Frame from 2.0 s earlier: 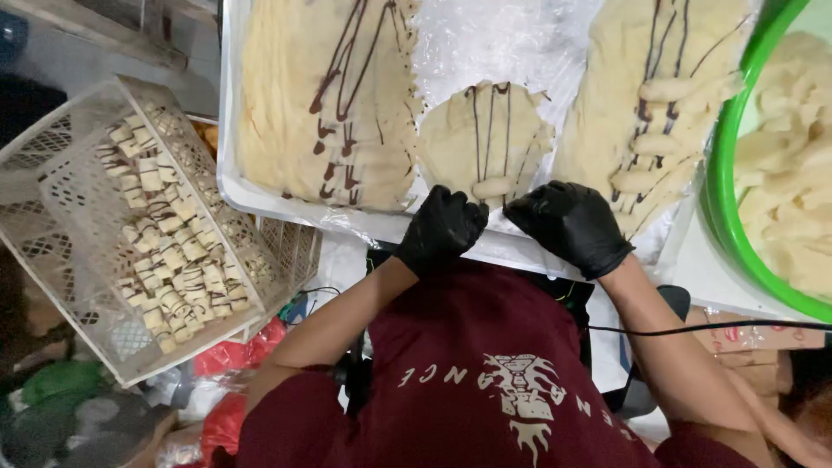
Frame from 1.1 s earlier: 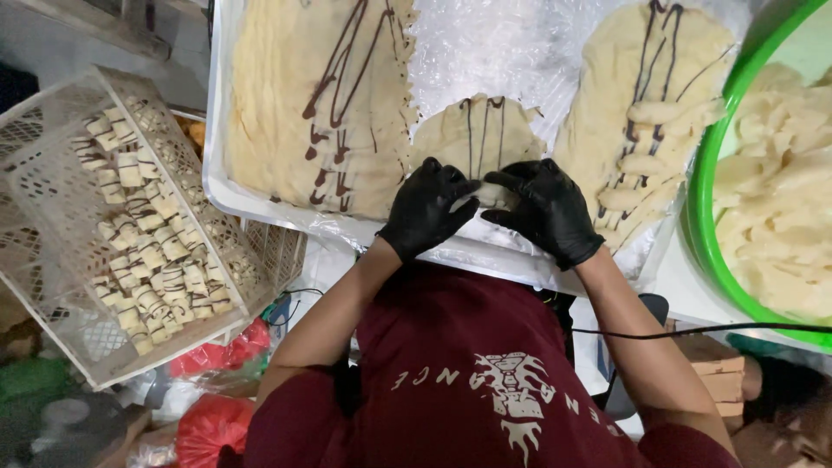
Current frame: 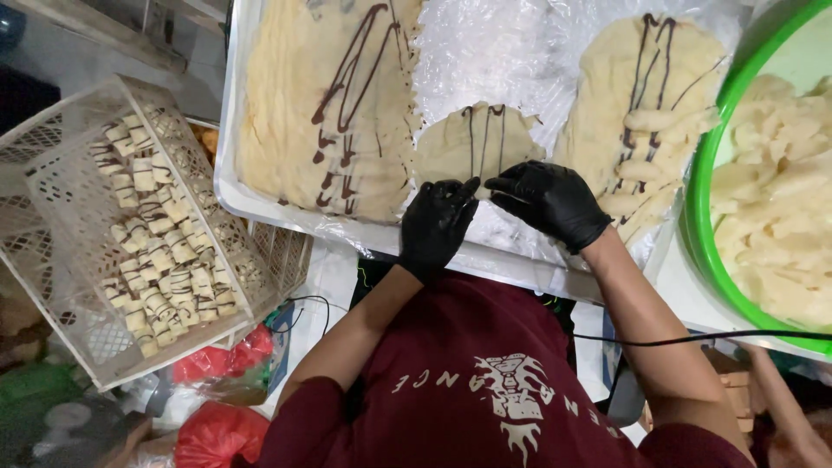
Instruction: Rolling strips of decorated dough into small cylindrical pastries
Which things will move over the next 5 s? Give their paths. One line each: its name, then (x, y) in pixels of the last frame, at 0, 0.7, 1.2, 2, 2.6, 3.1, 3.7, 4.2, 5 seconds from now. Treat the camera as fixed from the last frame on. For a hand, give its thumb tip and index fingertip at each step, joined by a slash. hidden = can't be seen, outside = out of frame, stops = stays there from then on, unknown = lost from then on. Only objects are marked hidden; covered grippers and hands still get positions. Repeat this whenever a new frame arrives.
chocolate-striped dough wrapper with filling: (477, 148) (476, 152) (479, 150) (479, 144) (477, 148) (477, 150) (462, 148) (472, 152) (460, 153)
left hand: (477, 197)/(478, 182) (490, 216)/(483, 189) (496, 232)/(485, 195) (485, 227)/(483, 182) (476, 238)/(483, 189) (441, 209)/(459, 186) (453, 195)/(461, 168) (474, 145)/(476, 121) (418, 125)/(438, 100)
right hand: (492, 197)/(491, 185) (507, 184)/(512, 169) (494, 221)/(503, 189) (490, 220)/(492, 176) (506, 214)/(513, 184) (482, 211)/(488, 192) (478, 235)/(480, 213) (498, 208)/(508, 185) (451, 222)/(455, 213)

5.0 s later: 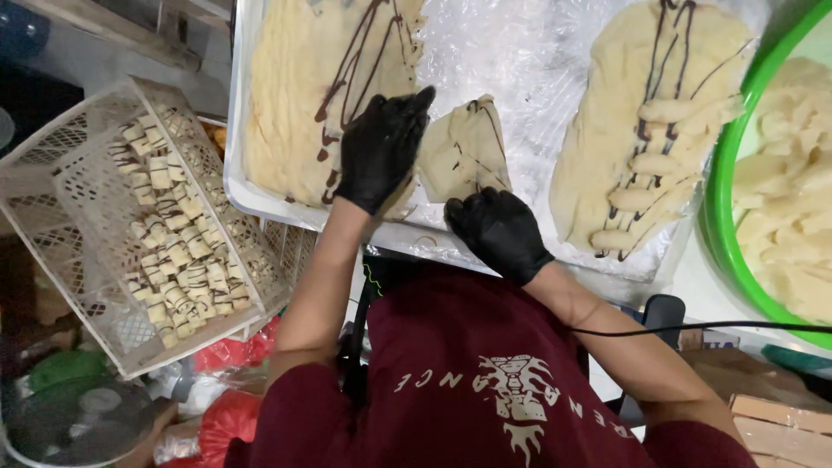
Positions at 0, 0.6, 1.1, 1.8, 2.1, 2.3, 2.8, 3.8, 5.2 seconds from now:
chocolate-striped dough wrapper with filling: (464, 151) (464, 147) (480, 143) (475, 145) (478, 148) (479, 148) (476, 143) (466, 127) (471, 91)
left hand: (422, 123)/(441, 96) (435, 154)/(411, 147) (465, 148)/(465, 131) (495, 205)/(492, 182) (464, 175)/(469, 157) (443, 155)/(462, 135) (478, 195)/(485, 175) (461, 136)/(464, 108) (476, 103)/(490, 68)
right hand: (456, 222)/(460, 212) (450, 202)/(468, 199) (481, 181)/(495, 195) (501, 184)/(516, 187) (513, 166)/(528, 158) (514, 152)/(506, 139) (500, 189)/(502, 171) (472, 135)/(473, 114) (805, 121)/(813, 128)

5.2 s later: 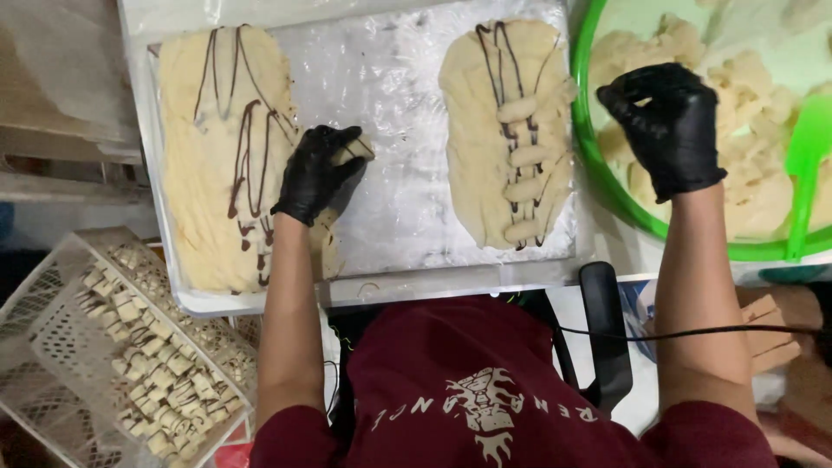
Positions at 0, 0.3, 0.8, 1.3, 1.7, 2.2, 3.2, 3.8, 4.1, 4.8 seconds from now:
left hand: (358, 160)/(357, 129) (398, 150)/(383, 104) (513, 142)/(497, 141) (512, 148)/(498, 133) (504, 149)/(489, 144) (509, 146)/(494, 135) (506, 117)/(506, 101) (504, 112)/(496, 106) (509, 114)/(502, 94) (502, 111)/(504, 91)
right hand: (601, 91)/(609, 95) (560, 124)/(563, 111) (533, 130)/(558, 115) (517, 150)/(530, 136) (525, 137)/(551, 117) (505, 145)/(529, 135) (526, 112)/(528, 91) (512, 108)/(519, 88) (518, 114)/(519, 87) (524, 89)/(521, 81)

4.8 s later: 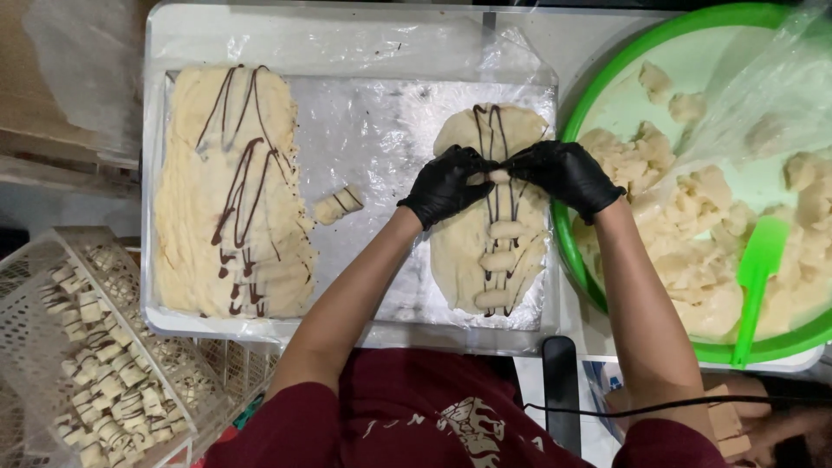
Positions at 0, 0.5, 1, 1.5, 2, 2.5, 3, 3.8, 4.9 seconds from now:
left hand: (489, 184)/(493, 166) (493, 186)/(495, 170) (493, 184)/(495, 169) (495, 183)/(497, 170) (493, 189)/(491, 173) (493, 188)/(494, 174) (492, 179)/(490, 173) (512, 221)/(487, 176) (528, 225)/(505, 171)
right hand: (509, 172)/(508, 164) (503, 179)/(503, 164) (501, 178)/(505, 166) (503, 165)/(514, 155) (503, 180)/(506, 170) (505, 173)/(510, 159) (513, 180)/(519, 168) (501, 200)/(518, 165) (526, 183)/(536, 172)

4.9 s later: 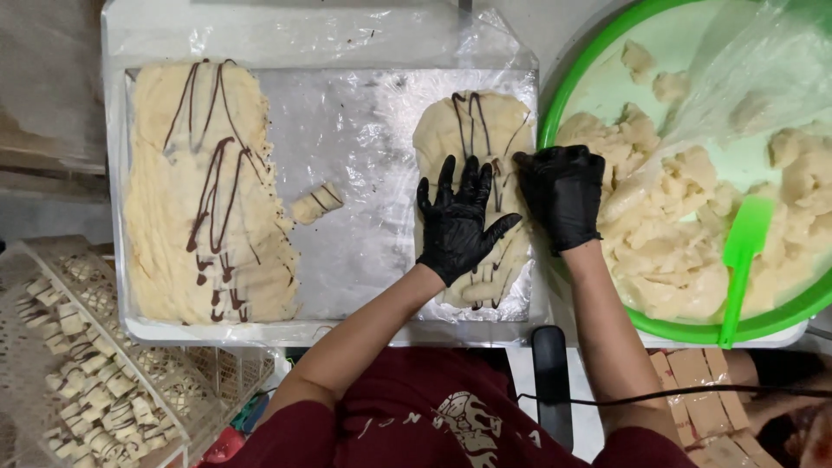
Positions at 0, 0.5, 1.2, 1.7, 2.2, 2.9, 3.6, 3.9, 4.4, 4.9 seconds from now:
left hand: (516, 219)/(490, 164) (508, 218)/(485, 172) (465, 151)/(480, 128) (469, 69)/(457, 74) (482, 115)/(504, 91) (475, 124)/(459, 119) (476, 127)/(491, 106) (429, 141)/(444, 118) (430, 187)/(437, 169) (449, 159)/(448, 142)
right hand: (512, 175)/(523, 163) (518, 172)/(519, 154) (479, 213)/(489, 172) (507, 159)/(515, 165) (480, 183)/(483, 150) (473, 182)/(475, 155) (484, 178)/(492, 157) (476, 180)/(487, 161) (440, 192)/(457, 185) (458, 177)/(479, 172)

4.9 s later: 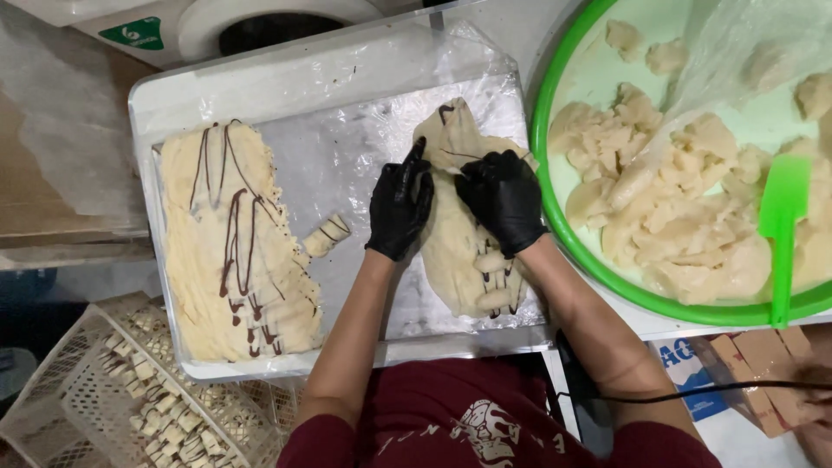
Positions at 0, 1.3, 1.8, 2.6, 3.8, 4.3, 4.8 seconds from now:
chocolate-striped dough wrapper with filling: (450, 135) (462, 138) (462, 140) (459, 129) (439, 101) (310, 203) (310, 208)
left hand: (434, 174)/(430, 159) (448, 162)/(454, 147) (474, 200)/(477, 173) (466, 158)/(456, 135) (429, 89)/(419, 95) (328, 212)/(316, 186) (477, 261)/(470, 250)
right hand: (450, 188)/(470, 180) (488, 170)/(499, 158) (489, 182)/(483, 154) (469, 155)/(468, 135) (536, 74)/(532, 63) (586, 232)/(597, 229) (526, 248)/(529, 236)

